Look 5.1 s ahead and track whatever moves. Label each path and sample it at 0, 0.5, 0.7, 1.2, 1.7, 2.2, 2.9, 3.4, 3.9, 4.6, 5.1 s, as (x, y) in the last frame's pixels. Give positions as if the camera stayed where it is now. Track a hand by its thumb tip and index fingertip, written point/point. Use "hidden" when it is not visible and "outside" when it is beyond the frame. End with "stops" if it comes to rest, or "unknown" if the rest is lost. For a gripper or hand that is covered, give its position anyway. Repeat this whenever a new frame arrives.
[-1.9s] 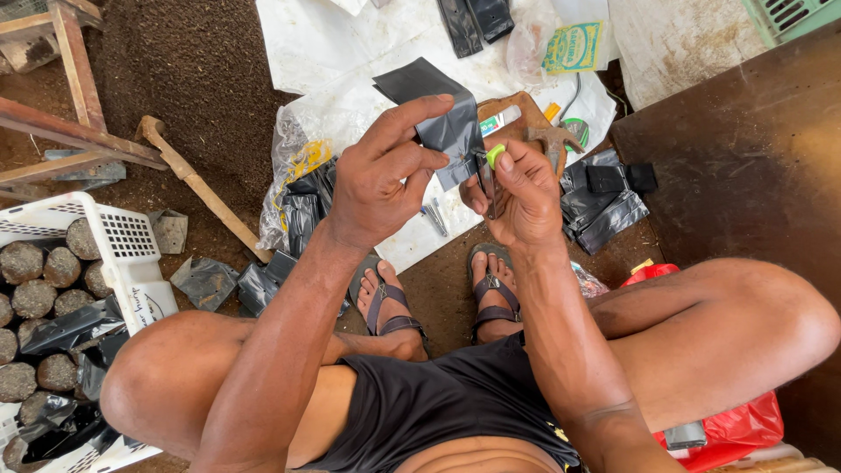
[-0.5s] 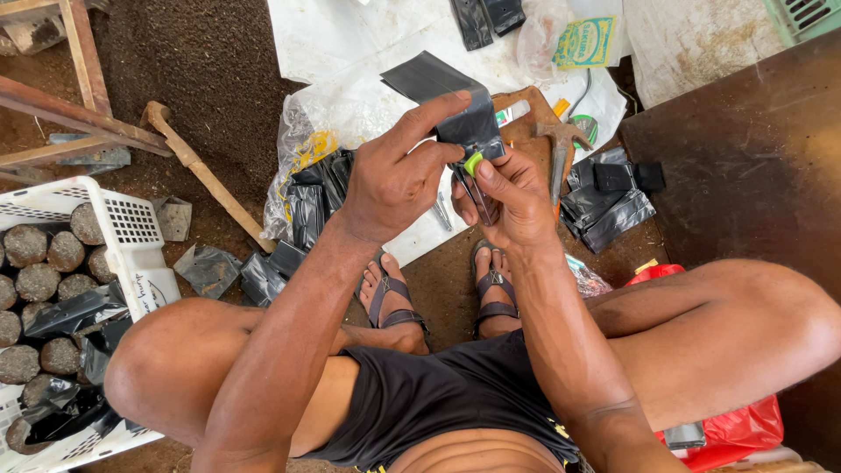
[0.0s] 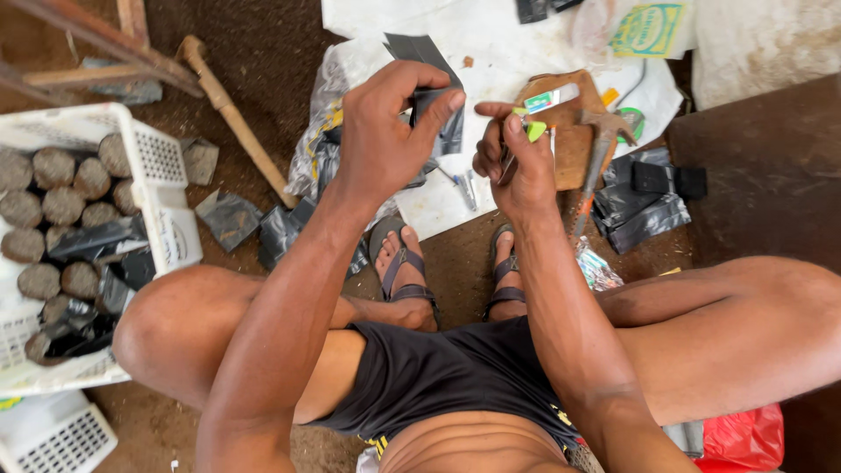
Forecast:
small metal stapler with green ends: (524, 134) (366, 187) (347, 218) (396, 187) (531, 23) (541, 4) outside outside (663, 182) (667, 176) (655, 151)
black plastic seedling bag: (431, 85) (179, 266) (207, 243) (346, 297) stops
black plastic seedling bag: (531, 9) (531, 9) (531, 9) (531, 9) (531, 9) outside outside outside (633, 3) (612, 82) (595, 85)
left hand: (449, 101)/(438, 88) (322, 174)/(295, 141) (323, 153)/(299, 127) (397, 161)/(393, 123) (478, 111)/(474, 86) (494, 120)/(491, 96) (488, 17)/outside (533, 12)/outside (579, 64)/(607, 9) (557, 156)/(602, 64) (557, 158)/(590, 75)
right hand: (513, 117)/(480, 115) (345, 206)/(349, 196) (331, 234)/(331, 221) (376, 189)/(381, 189) (518, 24)/(524, 19) (541, 13)/outside outside (568, 24)/outside (624, 164)/(629, 104) (610, 175)/(621, 155) (597, 146)/(608, 130)

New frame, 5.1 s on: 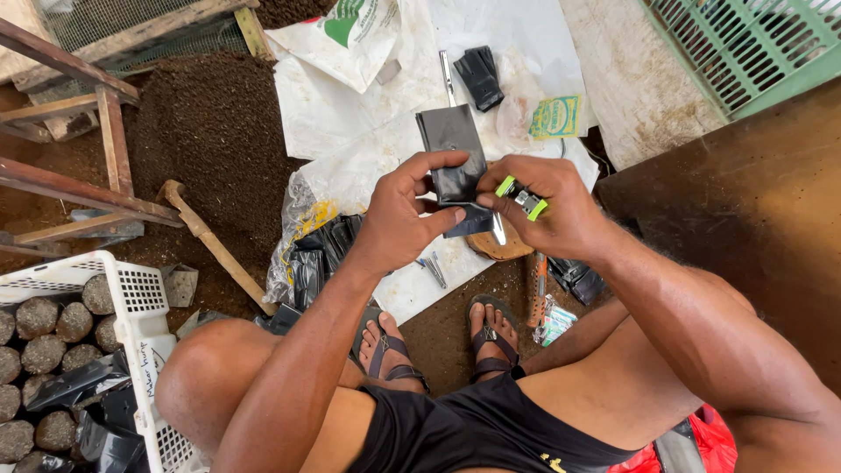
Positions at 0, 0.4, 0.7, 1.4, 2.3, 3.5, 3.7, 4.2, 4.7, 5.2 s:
small metal stapler with green ends: (522, 198) (525, 208) (534, 216) (522, 202) (515, 202) (507, 198) (496, 209) (536, 182) (505, 217) (536, 178)
black plastic seedling bag: (456, 164) (458, 176) (447, 160) (465, 189) (465, 189) (449, 173) (450, 176) (446, 186) (452, 185) (491, 215)
left hand: (463, 216)/(467, 157) (454, 219)/(469, 176) (459, 222)/(455, 165) (477, 227)/(474, 182) (474, 238)/(476, 187) (463, 199)/(464, 174) (460, 211)/(465, 177) (434, 177)/(436, 161) (425, 181)/(442, 172) (475, 215)/(479, 217)
right hand: (485, 202)/(487, 190) (507, 206)/(487, 190) (515, 202)/(496, 193) (489, 208)/(485, 193) (492, 224)/(483, 206) (484, 211)/(491, 191) (484, 213)/(486, 186) (492, 181)/(504, 167) (486, 211)/(479, 191) (493, 188)/(502, 181)

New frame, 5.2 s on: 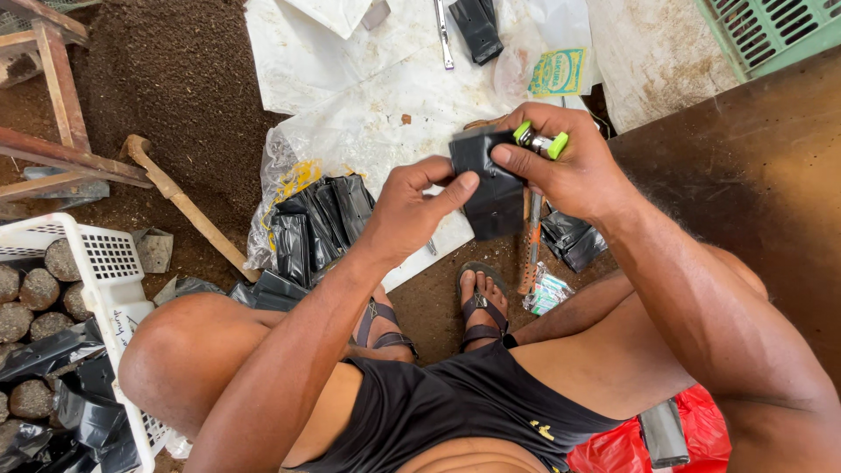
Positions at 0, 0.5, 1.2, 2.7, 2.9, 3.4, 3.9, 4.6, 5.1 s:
small metal stapler with green ends: (540, 141) (520, 160) (530, 163) (525, 187) (516, 182) (517, 176) (529, 166) (536, 161) (530, 164)
black plastic seedling bag: (489, 181) (460, 156) (471, 168) (457, 163) (461, 174) (455, 169) (459, 161) (474, 174) (472, 164)
left hand: (472, 181)/(476, 183) (457, 169)/(464, 169) (459, 175)/(473, 174) (452, 171)/(460, 170) (457, 178)/(459, 183) (444, 164)/(461, 165) (441, 162)/(457, 152) (447, 170)/(465, 165) (451, 172)/(462, 171)
right hand: (492, 151)/(503, 143) (473, 175)/(482, 149) (481, 169)/(491, 157) (498, 177)/(457, 141) (502, 182)/(451, 155) (488, 177)/(484, 152) (507, 166)/(496, 143) (485, 168)/(489, 161) (480, 164)/(490, 159)

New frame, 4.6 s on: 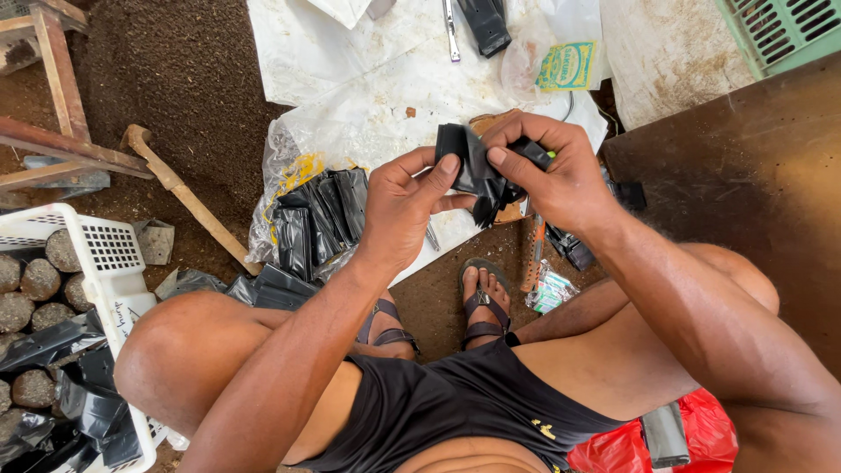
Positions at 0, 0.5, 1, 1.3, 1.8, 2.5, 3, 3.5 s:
small metal stapler with green ends: (539, 155) (532, 158) (526, 160) (516, 175) (527, 167) (527, 169) (504, 188) (500, 190)
black plastic seedling bag: (476, 168) (473, 158) (462, 160) (459, 159) (458, 160) (469, 169) (457, 177) (452, 173)
left hand: (448, 165)/(466, 159) (452, 166)/(463, 165) (454, 164)/(458, 171) (454, 164)/(457, 170) (441, 155)/(449, 164) (444, 161)/(458, 170) (446, 179)/(448, 184) (450, 175)/(445, 176)
right hand: (487, 163)/(491, 155) (481, 158)/(492, 153) (477, 166)/(478, 131) (469, 178)/(471, 148) (487, 161)/(489, 152) (483, 168)/(481, 152) (462, 195)/(477, 169) (471, 183)/(474, 171)

